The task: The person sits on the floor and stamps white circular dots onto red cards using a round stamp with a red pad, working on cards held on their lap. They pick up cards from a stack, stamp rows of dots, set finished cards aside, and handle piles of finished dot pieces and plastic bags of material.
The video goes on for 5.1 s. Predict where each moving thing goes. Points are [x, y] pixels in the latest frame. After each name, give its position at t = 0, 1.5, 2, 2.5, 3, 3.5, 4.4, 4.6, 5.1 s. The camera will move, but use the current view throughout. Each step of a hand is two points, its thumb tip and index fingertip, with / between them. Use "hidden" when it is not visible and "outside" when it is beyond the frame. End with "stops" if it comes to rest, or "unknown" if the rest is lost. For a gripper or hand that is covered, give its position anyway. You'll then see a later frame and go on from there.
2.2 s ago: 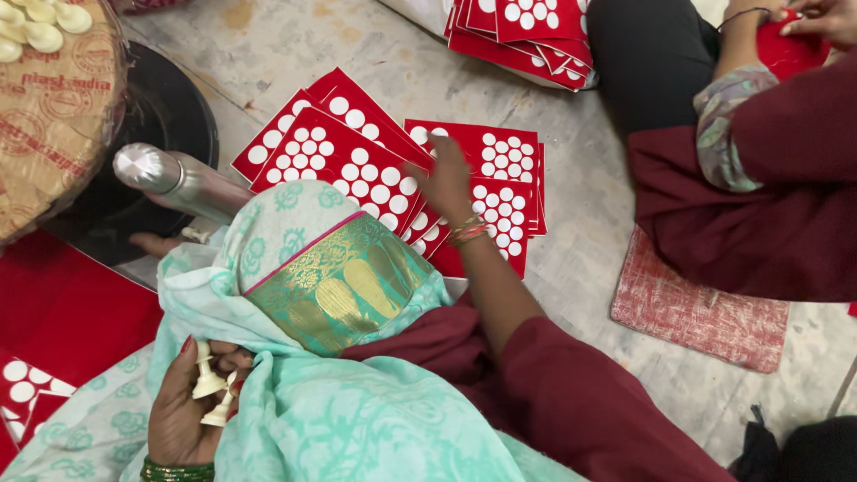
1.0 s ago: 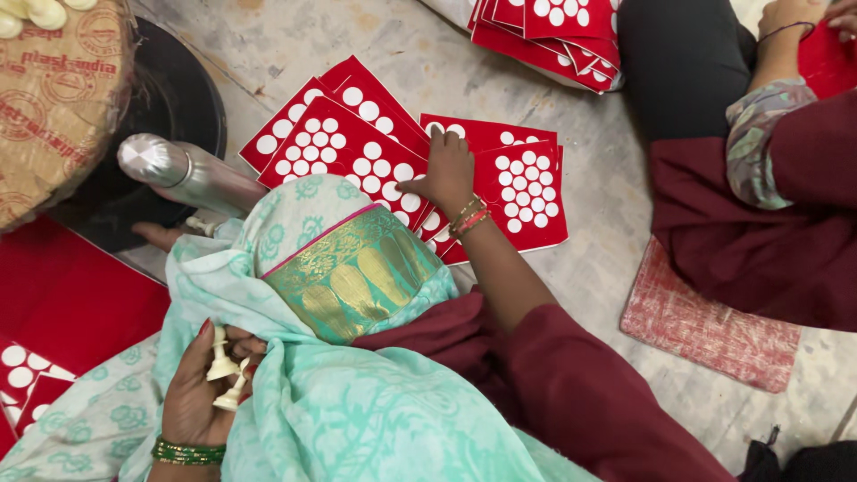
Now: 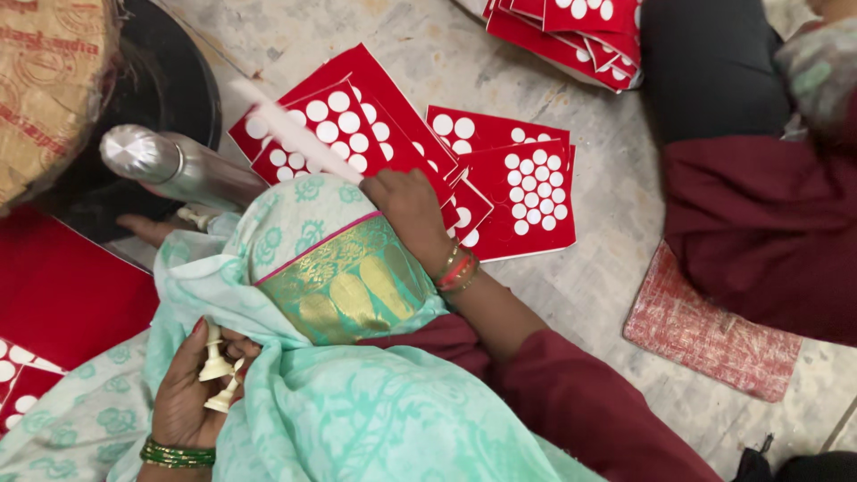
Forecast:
pair of cream chess pieces: [220, 374] [208, 386] [219, 373] [223, 373] [231, 374] [235, 372] [245, 363] stops
red felt sheet with one cluster of white dots: [328, 134] [328, 134] [328, 134] [328, 134] [328, 134] [328, 134] [328, 134] [328, 134] [348, 52]
red felt sheet with two clusters of white dots: [301, 137] [341, 172] [343, 169] [341, 169] [346, 110] [319, 56] [503, 220] [488, 194] [491, 197]
stack of red dotted felt sheets: [351, 107] [351, 107] [333, 106] [330, 107] [331, 91] [312, 88] [302, 94] stops
left hand: [198, 326]/[237, 339] [183, 336]/[221, 352] [196, 324]/[234, 343] [202, 326]/[236, 342] [207, 329]/[243, 342] [214, 326]/[249, 341] [223, 315]/[261, 329] stops
right hand: [372, 201]/[369, 191] [374, 171]/[421, 105] [379, 163]/[405, 131] [375, 155]/[402, 115] [387, 89]/[397, 76] [341, 108]/[362, 48] [452, 222]/[457, 221] [427, 221]/[434, 218] [378, 114]/[392, 58]

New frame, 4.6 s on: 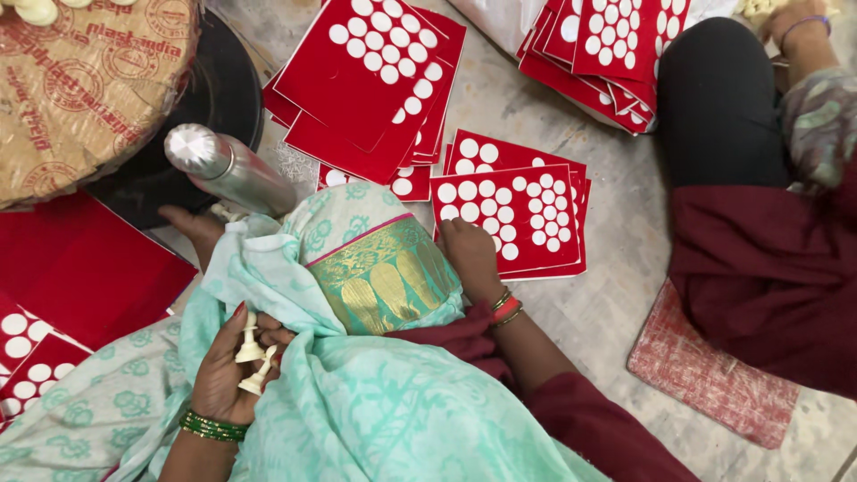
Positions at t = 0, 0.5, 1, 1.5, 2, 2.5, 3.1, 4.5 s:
pair of cream chess pieces: [253, 357] [251, 361] [262, 361] [269, 347] [291, 340] [145, 387] hidden [106, 362]
red felt sheet with one cluster of white dots: [359, 70] [387, 76] [386, 75] [428, 55] outside [155, 249] [38, 264] [133, 269]
left hand: [238, 310]/[271, 324] [237, 313]/[271, 329] [248, 314]/[277, 333] [246, 299]/[280, 320] [271, 295]/[292, 267] [21, 350]/[65, 295] outside [80, 310]/[101, 313]
right hand: [441, 239]/[449, 236] [406, 134]/[426, 84] [417, 93]/[479, 29] [451, 82]/[471, 67] [490, 23]/outside [242, 321]/[224, 276] [139, 227]/[81, 131] [114, 188]/[95, 164]

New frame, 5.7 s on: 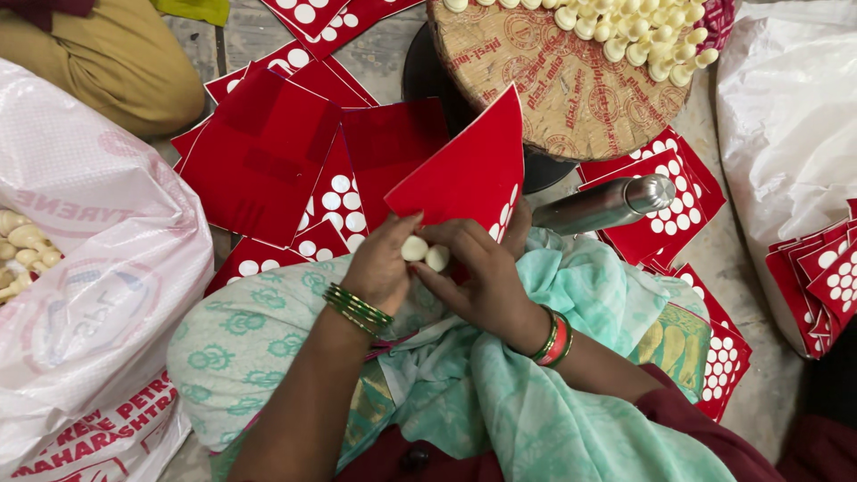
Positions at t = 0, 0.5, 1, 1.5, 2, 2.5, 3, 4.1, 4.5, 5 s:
pair of cream chess pieces: [424, 253] [439, 256] [417, 244] [422, 257] [407, 276] [406, 268] [401, 275] [396, 276] [401, 269] [417, 282]
red felt sheet with one cluster of white dots: [466, 181] [471, 176] [466, 173] [455, 184] [454, 194] [445, 235] [439, 236] [433, 254] [439, 264] [455, 240]
left hand: [411, 213]/[419, 217] [423, 214]/[429, 221] [408, 221]/[417, 223] [407, 211]/[420, 210] [421, 229]/[428, 236] [423, 230]/[427, 222] [416, 240]/[419, 237] [410, 239]/[404, 247] [416, 236]/[408, 241] [427, 245]/[431, 239]
right hand: [417, 273]/[423, 233] [426, 267]/[437, 239] [405, 259]/[423, 232] [468, 204]/[466, 178] [434, 251]/[434, 197] [437, 242]/[443, 205] [434, 242]/[434, 219] [432, 250]/[424, 227] [435, 250]/[426, 236] [452, 226]/[450, 227]

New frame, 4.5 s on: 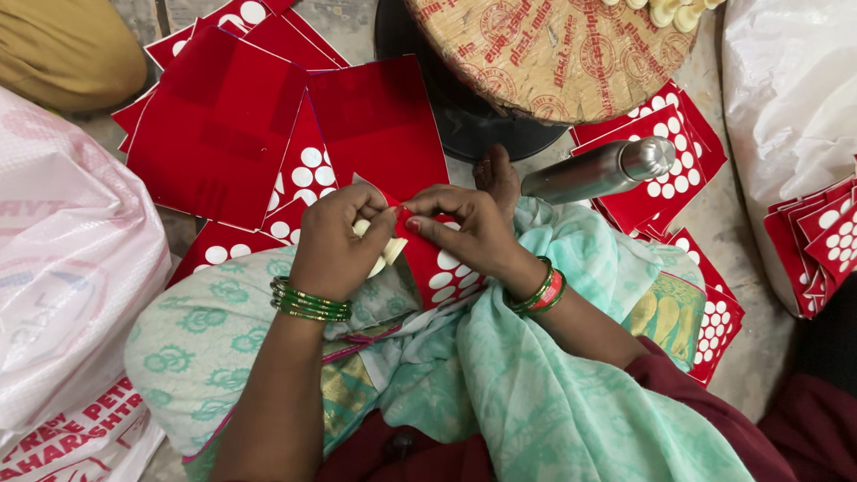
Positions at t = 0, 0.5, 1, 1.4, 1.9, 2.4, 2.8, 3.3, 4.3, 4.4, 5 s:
pair of cream chess pieces: [380, 249] [399, 261] [396, 237] [397, 238] [400, 240] [398, 239] [403, 254] [398, 280] [394, 264] [395, 264] [399, 270]
red felt sheet with one cluster of white dots: [422, 241] [438, 215] [427, 187] [427, 187] [430, 182] [420, 181] [448, 174] [466, 215] [435, 244] [434, 244] [434, 214]
left hand: [395, 212]/[387, 219] [408, 221]/[412, 215] [402, 195]/[407, 194] [402, 194]/[407, 192] [402, 194]/[407, 194] [398, 195]/[402, 193] [414, 205]/[413, 205] [428, 235]/[435, 224] [409, 220]/[402, 223] [409, 218]/[406, 218] [409, 223]/[417, 213]
right hand: [417, 226]/[407, 212] [434, 200]/[432, 201] [401, 242]/[408, 236] [404, 253]/[411, 241] [401, 250]/[407, 240] [420, 255]/[415, 244] [405, 239]/[404, 236] [448, 151]/[450, 127] [415, 245]/[418, 211] [414, 243]/[416, 205] [425, 224]/[429, 204]

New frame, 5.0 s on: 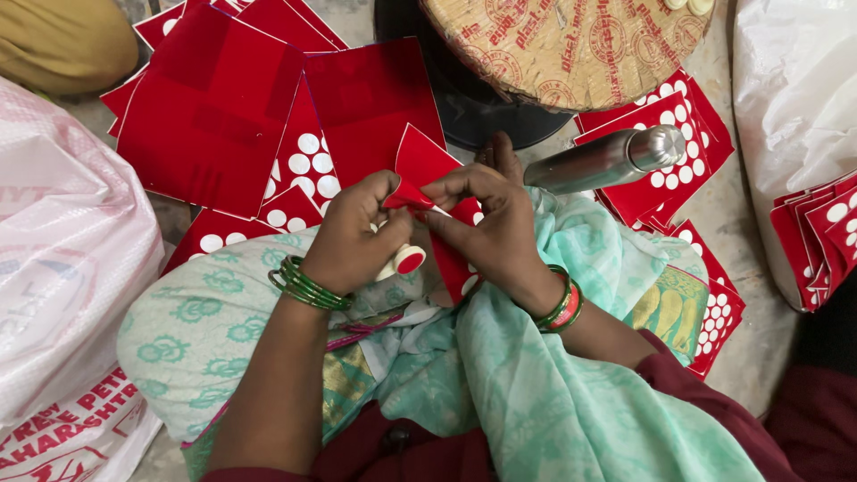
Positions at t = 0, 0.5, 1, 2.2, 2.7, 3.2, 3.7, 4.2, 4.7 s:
pair of cream chess pieces: [399, 261] [399, 259] [400, 271] [364, 281] [323, 242] [370, 251] [378, 256] [374, 253] [364, 236]
red felt sheet with one cluster of white dots: [435, 204] [436, 214] [453, 211] [455, 241] [370, 146] [364, 142] [367, 156] [368, 144] [345, 142]
left hand: [409, 213]/[417, 203] [415, 207]/[416, 214] [421, 220]/[431, 213] [399, 239]/[407, 246] [337, 184]/[348, 185] [385, 207]/[387, 202] [392, 214]/[389, 209] [390, 210]/[384, 206] [379, 190]/[372, 189]
right hand: [426, 214]/[430, 193] [428, 215]/[431, 202] [449, 212]/[449, 205] [401, 205]/[426, 182] [408, 214]/[424, 169] [403, 216]/[402, 191] [416, 206]/[406, 196] [427, 197]/[420, 179] [450, 165]/[433, 156]

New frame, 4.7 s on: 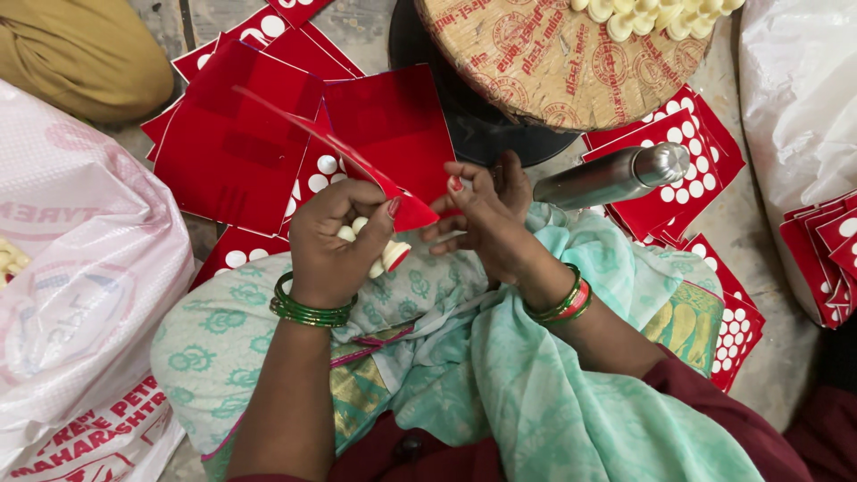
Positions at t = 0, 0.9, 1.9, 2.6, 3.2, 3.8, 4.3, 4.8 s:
pair of cream chess pieces: [379, 252] [403, 266] [410, 261] [409, 265] [400, 275] [402, 228] stops
red felt sheet with one cluster of white dots: [362, 163] [371, 165] [319, 147] [325, 158] [337, 165] [352, 174] stops
left hand: [393, 208]/[387, 207] [409, 220]/[406, 200] [411, 213]/[409, 198] [415, 220]/[412, 202] [414, 231]/[414, 219] [400, 195]/[399, 196] stops
right hand: [461, 183]/[445, 175] [450, 168]/[485, 101] [428, 220]/[426, 209] [431, 221]/[427, 215] [452, 219]/[438, 218] [439, 254]/[438, 269] [410, 249]/[412, 268] [411, 258]/[407, 267]

